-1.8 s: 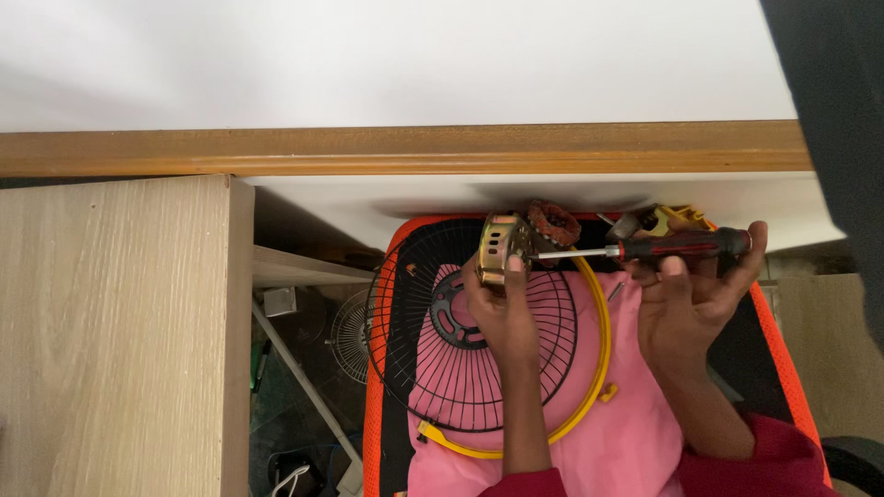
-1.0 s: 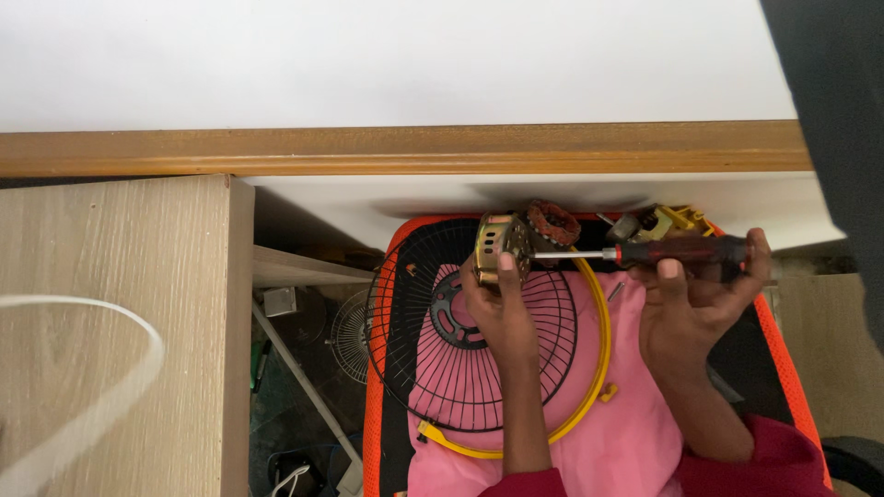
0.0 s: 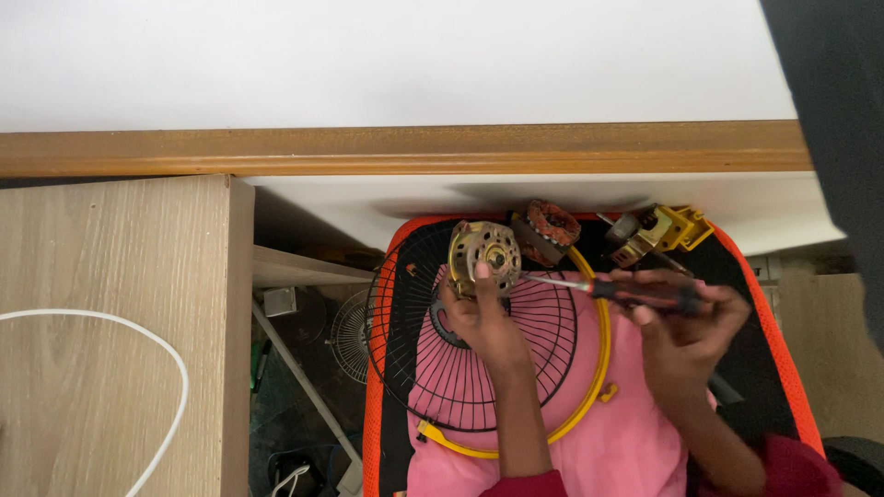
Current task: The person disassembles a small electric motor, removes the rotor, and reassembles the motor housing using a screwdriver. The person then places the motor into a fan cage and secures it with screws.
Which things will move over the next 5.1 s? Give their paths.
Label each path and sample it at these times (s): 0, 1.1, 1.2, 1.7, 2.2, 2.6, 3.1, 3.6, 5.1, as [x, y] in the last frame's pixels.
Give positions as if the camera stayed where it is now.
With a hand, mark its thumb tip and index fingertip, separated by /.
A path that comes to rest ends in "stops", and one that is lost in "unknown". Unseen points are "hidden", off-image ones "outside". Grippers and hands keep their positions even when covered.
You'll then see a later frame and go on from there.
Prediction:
brass-colored motor end housing: [485, 258] [490, 257] [490, 257] [499, 256] [506, 257] [526, 263] [548, 272] [525, 263] [545, 277]
black and red screwdriver: [624, 291] [640, 312] [636, 302] [597, 279] [590, 267] [595, 265] [602, 263] stops
left hand: [481, 266]/[466, 253] [487, 263]/[476, 251] [488, 262]/[479, 251] [501, 262]/[491, 249] [513, 265]/[500, 254] [543, 276]/[532, 264] [563, 288]/[546, 266] [521, 269]/[507, 256] [530, 294]/[511, 271]
right hand: [636, 310]/[691, 288] [652, 322]/[717, 313] [651, 315]/[712, 301] [637, 300]/[643, 288] [582, 302]/[589, 280] [552, 287]/[555, 261] [562, 298]/[573, 284] [621, 287]/[620, 275] [580, 324]/[582, 308]

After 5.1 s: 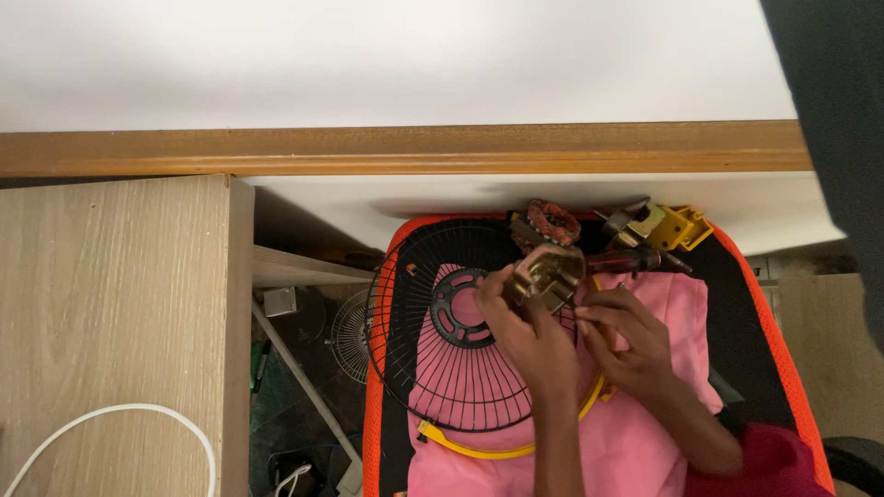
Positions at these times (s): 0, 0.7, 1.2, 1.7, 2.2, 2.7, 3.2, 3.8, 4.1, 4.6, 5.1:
brass-colored motor end housing: [546, 277] [577, 285] [580, 283] [561, 298] [525, 307] [498, 294] [520, 288] [530, 287] [532, 283] [557, 286] [560, 286]
black and red screwdriver: [608, 262] [608, 262] [608, 262] [608, 262] [596, 268] [670, 272] [641, 302] [643, 295] [646, 290] [647, 278] [651, 273]
left hand: [532, 295]/[512, 271] [579, 291]/[563, 271] [573, 288]/[557, 265] [554, 295]/[530, 277] [524, 304]/[500, 279] [485, 303]/[466, 290] [507, 294]/[490, 278] [517, 292]/[504, 276] [529, 292]/[507, 272] [568, 305]/[542, 261] [572, 312]/[540, 270]
right hand: [580, 324]/[583, 308] [589, 308]/[595, 289] [587, 313]/[587, 292] [651, 276]/[660, 264] [625, 275]/[648, 243] [752, 289]/[731, 273] [716, 320]/[713, 293] [710, 302]/[730, 263] [684, 305]/[740, 273] [681, 273]/[715, 257] [667, 290]/[732, 258]

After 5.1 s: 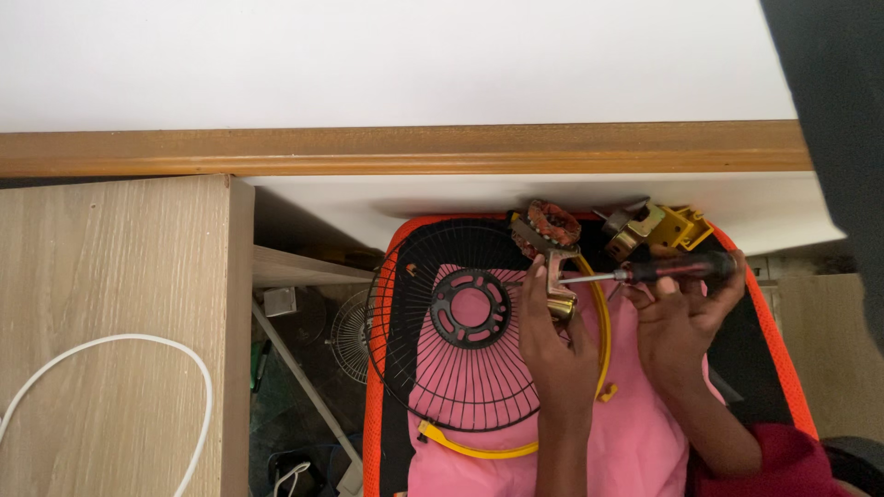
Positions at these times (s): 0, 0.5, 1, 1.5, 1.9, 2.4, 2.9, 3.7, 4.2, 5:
brass-colored motor end housing: [559, 284] [556, 282] [558, 282] [555, 287] [542, 281] stops
black and red screwdriver: [651, 271] [649, 264] [643, 260] [637, 262] [633, 262] [632, 265] [634, 263] [636, 266] stops
left hand: [571, 310]/[540, 268] [571, 303]/[536, 263] [566, 306]/[535, 259] [563, 310]/[531, 271] [559, 306]/[519, 267] stops
right hand: [666, 289]/[732, 256] [663, 276]/[729, 245] [656, 266]/[714, 240] [658, 274]/[713, 235] [656, 281]/[710, 241] [653, 279]/[712, 236] [654, 280]/[715, 236] [651, 285]/[714, 245] [667, 282]/[727, 258] [656, 285]/[720, 251]

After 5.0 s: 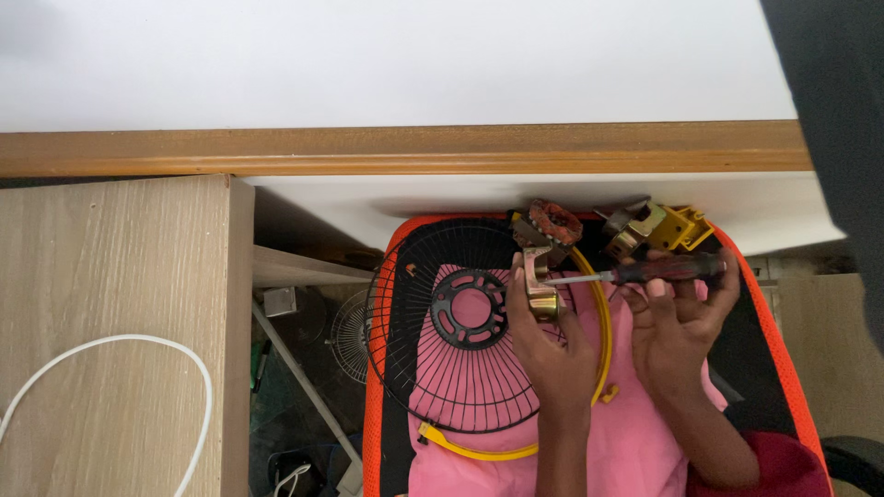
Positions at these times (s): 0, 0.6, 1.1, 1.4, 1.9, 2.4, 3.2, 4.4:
right hand: [656, 286]/[720, 252] [658, 289]/[721, 256] [655, 291]/[723, 253] [657, 287]/[719, 257] [661, 283]/[728, 254] [650, 292]/[727, 253] [636, 289]/[710, 257] [652, 277]/[706, 250]

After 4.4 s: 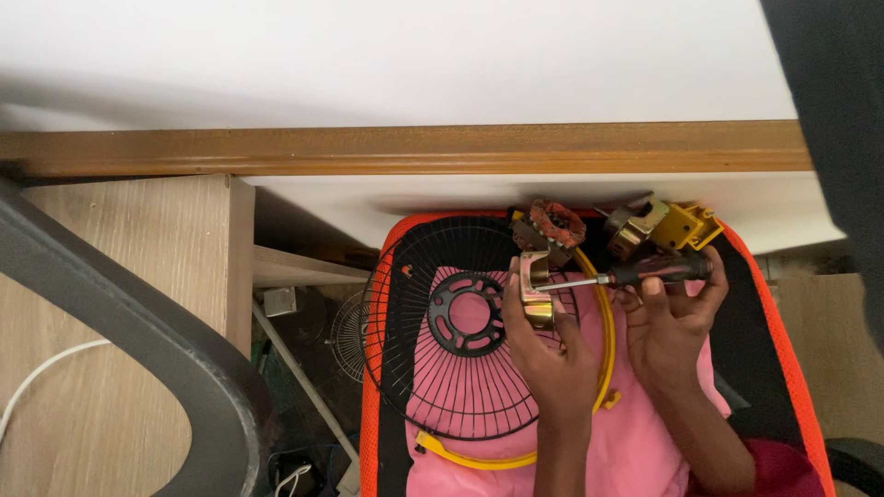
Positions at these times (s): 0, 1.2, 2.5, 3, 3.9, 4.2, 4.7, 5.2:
brass-colored motor end housing: [536, 289] [532, 290] [535, 292] [543, 290] [555, 287] [559, 289] [565, 296] [558, 298]
black and red screwdriver: [630, 275] [676, 282] [646, 287] [608, 308] hidden hidden [604, 337] [604, 337]
left hand: [556, 303]/[515, 271] [544, 313]/[503, 280] [523, 292]/[507, 277] [535, 292]/[517, 270] [552, 297]/[537, 276] [559, 297]/[539, 274] [559, 296]/[543, 274] [545, 298]/[529, 278]
right hand: [651, 280]/[706, 251] [725, 272]/[744, 264] [667, 298]/[706, 299] [623, 333]/[620, 323] [574, 311]/[572, 281] [583, 304]/[584, 288] [638, 287]/[646, 273] [624, 315]/[628, 300]

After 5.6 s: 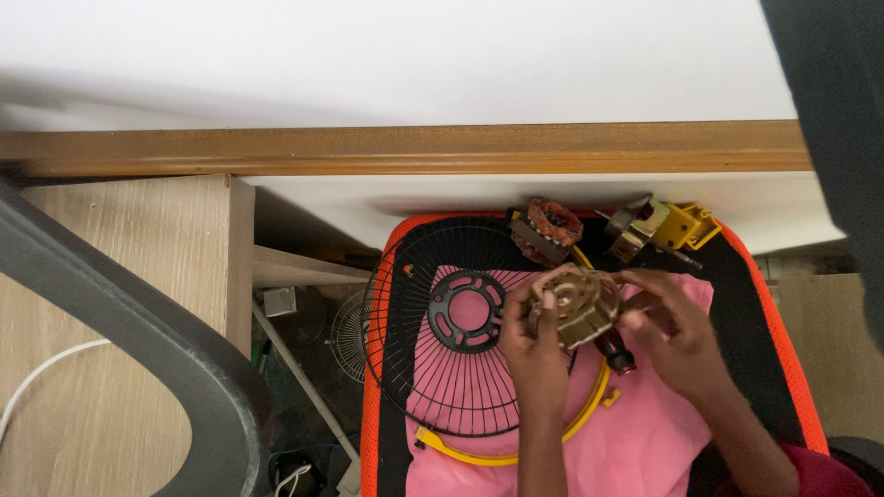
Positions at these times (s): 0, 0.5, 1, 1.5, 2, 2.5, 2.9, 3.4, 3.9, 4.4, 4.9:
brass-colored motor end housing: [576, 304] [611, 322] [631, 309] [555, 320] [559, 314] [542, 320] [538, 314] [532, 315] [529, 316] [550, 314] [556, 308]
copper-wound motor stator: [547, 231] [547, 231] [547, 231] [547, 231] [547, 231] [547, 231] [547, 231] [540, 231] [609, 246] [615, 308] [598, 311]
left hand: [549, 299]/[544, 281] [611, 314]/[587, 281] [673, 366]/[599, 266] [491, 318]/[537, 269] [500, 314]/[540, 277] [479, 320]/[525, 277] [475, 319]/[523, 271] [472, 324]/[514, 275] [468, 325]/[509, 271] [529, 328]/[522, 273] [558, 331]/[537, 274]
right hand: [628, 316]/[628, 282] [649, 302]/[633, 284] [661, 297]/[642, 286] [642, 301]/[623, 298] [588, 354]/[590, 310] [701, 276]/[692, 272] [624, 299]/[627, 287] [548, 273]/[561, 216] [606, 281]/[629, 264] [611, 360]/[657, 260] [581, 359]/[620, 271]

